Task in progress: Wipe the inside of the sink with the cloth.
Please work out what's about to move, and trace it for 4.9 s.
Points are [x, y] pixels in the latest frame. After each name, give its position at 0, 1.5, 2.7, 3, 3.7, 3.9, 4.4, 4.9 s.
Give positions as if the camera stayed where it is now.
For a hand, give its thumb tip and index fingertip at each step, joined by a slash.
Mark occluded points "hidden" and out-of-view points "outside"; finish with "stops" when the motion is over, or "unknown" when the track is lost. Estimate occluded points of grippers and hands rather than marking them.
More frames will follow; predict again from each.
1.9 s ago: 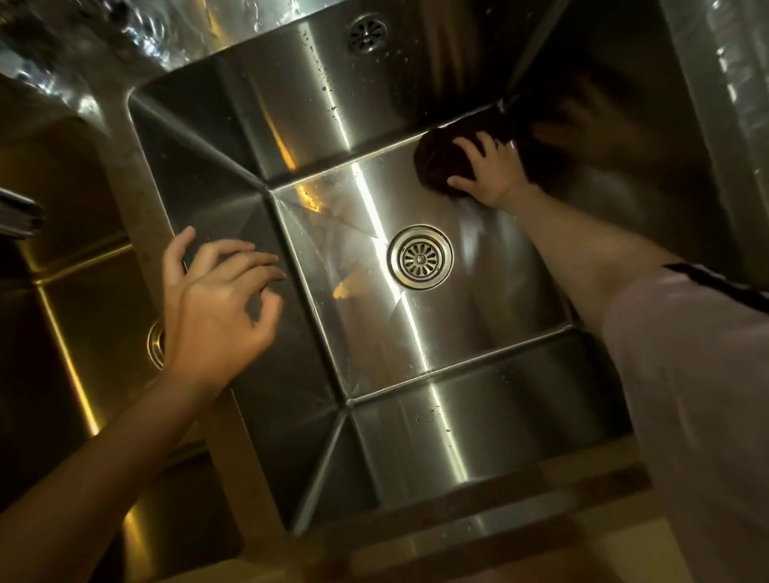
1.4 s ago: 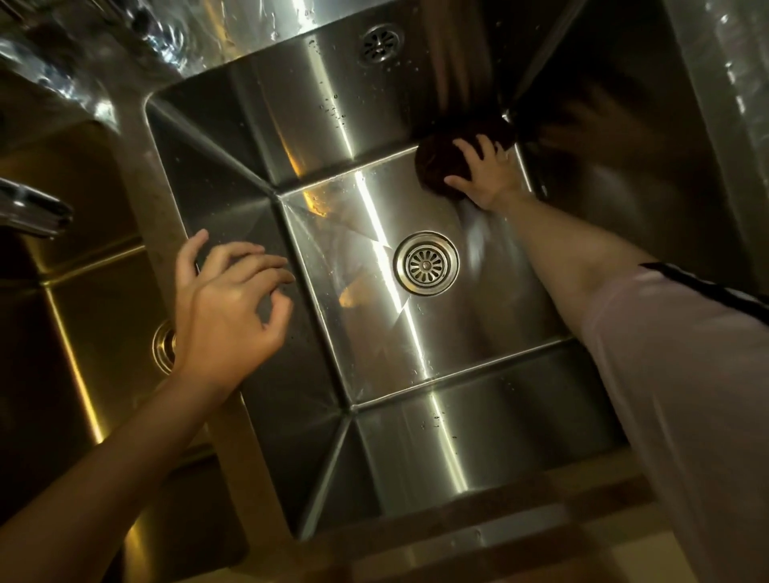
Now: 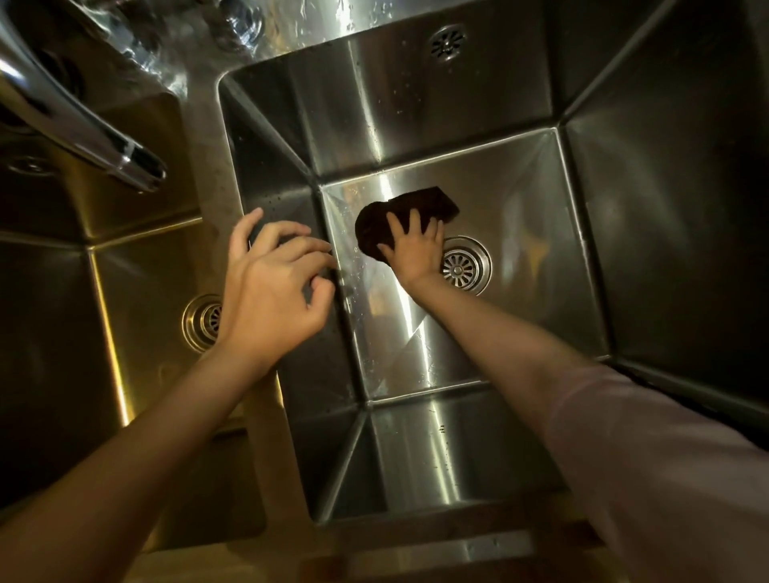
dark brown cloth: [401, 220] [372, 262] [381, 339] [415, 346] [380, 353] [379, 355] [368, 371] [338, 415]
left hand: [322, 268]/[332, 266] [322, 266]/[335, 268] [324, 265]/[331, 250] [306, 256]/[314, 243] [262, 467]/[240, 422] [265, 468]/[243, 420] [270, 471]/[243, 420] [270, 473]/[245, 421]
right hand: [383, 246]/[394, 215] [367, 297]/[362, 261] [400, 373]/[375, 348] [442, 376]/[412, 351] [398, 389]/[365, 364] [392, 386]/[370, 363] [374, 401]/[361, 380] [354, 440]/[343, 417]

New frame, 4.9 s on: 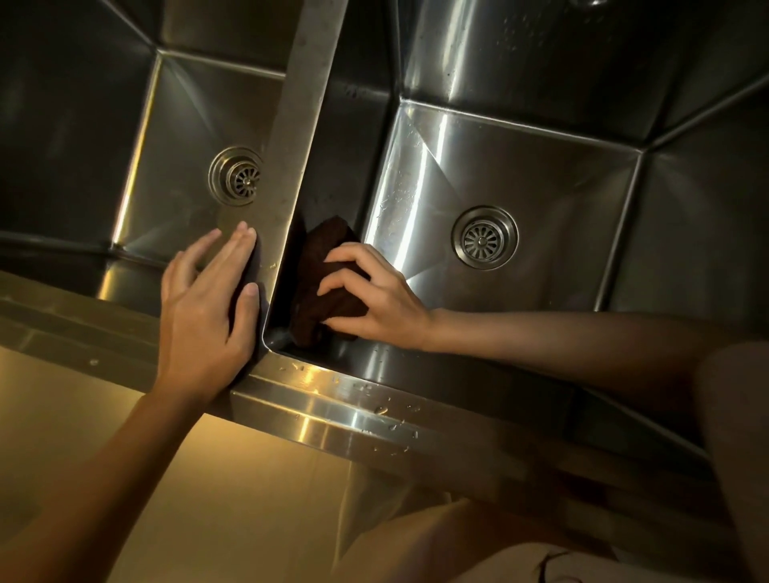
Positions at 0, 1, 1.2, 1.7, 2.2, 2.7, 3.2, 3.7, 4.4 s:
dark brown cloth: [324, 281] [359, 261] [353, 260] [315, 270] [355, 272] [323, 241] [348, 222] [367, 222] [346, 173]
left hand: [248, 281]/[246, 227] [252, 282]/[246, 227] [253, 282]/[248, 227] [250, 281]/[247, 227] [250, 280]/[245, 226] [253, 281]/[248, 228] [286, 188]/[284, 143] stops
right hand: [327, 310]/[328, 284] [370, 288]/[361, 268] [361, 286]/[353, 265] [325, 294]/[322, 268] [367, 297]/[359, 278] [338, 258]/[322, 230] [362, 248]/[346, 220] [379, 251]/[365, 223] [374, 197]/[352, 163]

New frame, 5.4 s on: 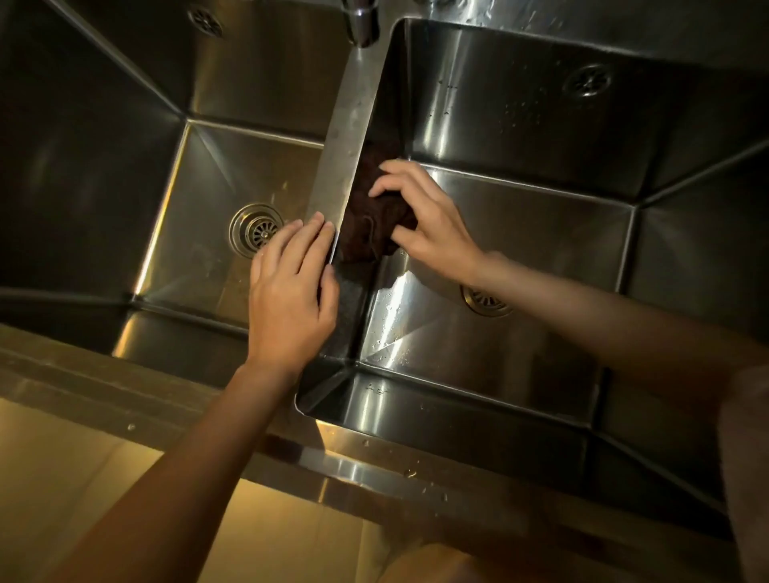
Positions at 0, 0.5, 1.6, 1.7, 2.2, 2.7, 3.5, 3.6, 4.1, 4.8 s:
dark brown cloth: [375, 216] [393, 221] [395, 171] [396, 181] [398, 206] [397, 145] [401, 197] [400, 185] [412, 136] [407, 181]
right hand: [396, 224]/[376, 192] [397, 235]/[393, 212] [396, 183]/[400, 154] [395, 197]/[398, 170] [414, 223]/[400, 198] [417, 157]/[401, 106] [423, 203]/[407, 174] [425, 187]/[409, 155] [431, 130]/[416, 89] [425, 180]/[413, 155]

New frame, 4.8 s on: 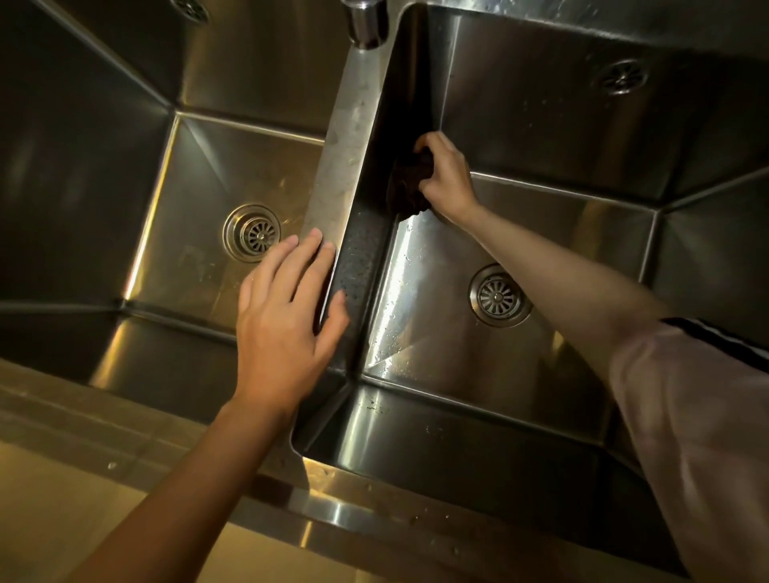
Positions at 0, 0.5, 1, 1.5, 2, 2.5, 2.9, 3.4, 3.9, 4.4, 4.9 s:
dark brown cloth: [412, 184] [407, 138] [394, 234] [408, 173] [388, 250] [385, 246] [373, 292] [368, 316] [346, 364] [374, 338] [373, 339]
left hand: [332, 286]/[322, 242] [334, 286]/[323, 241] [332, 283]/[322, 239] [332, 284]/[323, 241] [309, 295]/[321, 240] [308, 290]/[320, 242] [303, 295]/[318, 240] [292, 300]/[315, 238] [300, 295]/[318, 240] stops
right hand: [432, 183]/[419, 155] [428, 150]/[419, 106] [417, 250]/[401, 224] [428, 182]/[414, 147] [411, 271]/[392, 244] [405, 258]/[390, 225] [391, 314]/[372, 293] [383, 331]/[369, 300] [359, 381]/[345, 357] [388, 374]/[369, 345] [375, 366]/[368, 315]

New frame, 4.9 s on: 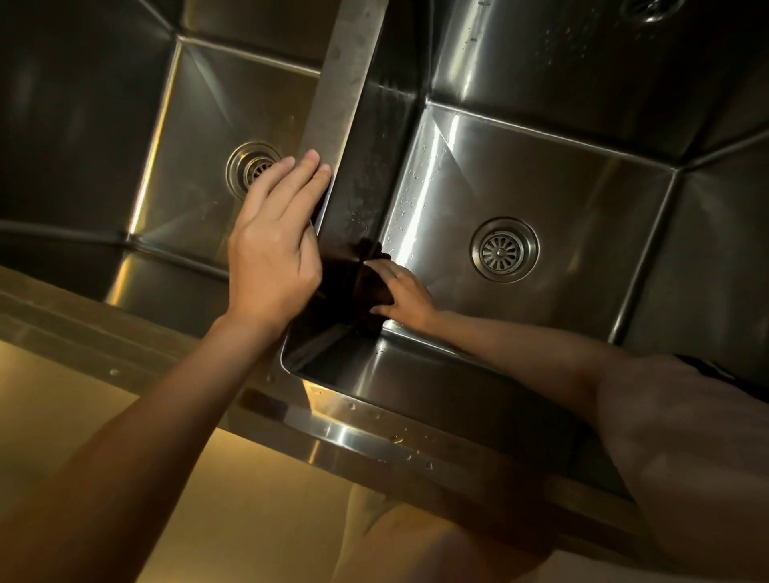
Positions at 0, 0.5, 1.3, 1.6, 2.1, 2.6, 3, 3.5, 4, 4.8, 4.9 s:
dark brown cloth: [371, 286] [361, 322] [390, 328] [392, 329] [342, 368] [396, 328] [419, 345] [423, 368] [431, 338] [459, 368] [456, 358]
right hand: [371, 313]/[368, 262] [376, 348]/[338, 307] [405, 342]/[359, 317] [395, 339]/[357, 322] [363, 384]/[296, 358] [397, 339]/[362, 318] [421, 361]/[385, 338] [436, 392]/[386, 358] [438, 358]/[404, 334] [468, 386]/[426, 355] [464, 374]/[427, 346]

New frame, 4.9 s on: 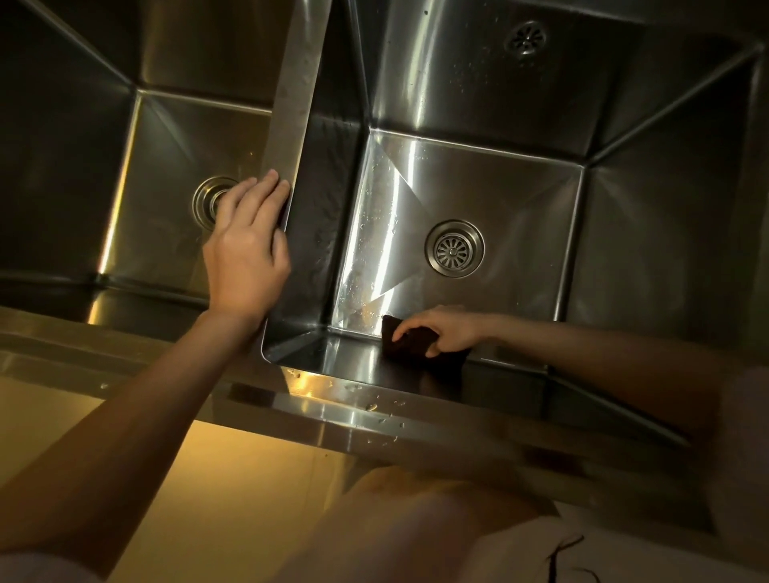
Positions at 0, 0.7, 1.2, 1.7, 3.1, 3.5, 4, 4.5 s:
dark brown cloth: [422, 343] [468, 369] [461, 354] [462, 351] [535, 378] [540, 379] [516, 357] [573, 387]
left hand: [271, 226]/[277, 180] [278, 232]/[279, 184] [387, 326]/[388, 301] [386, 327]/[391, 310] [387, 332]/[392, 314] stops
right hand: [430, 355]/[395, 336] [486, 385]/[435, 363] [472, 366]/[432, 347] [476, 362]/[440, 347] [564, 387]/[518, 373] [569, 388]/[517, 375] [544, 359]/[510, 355] [600, 383]/[552, 377]

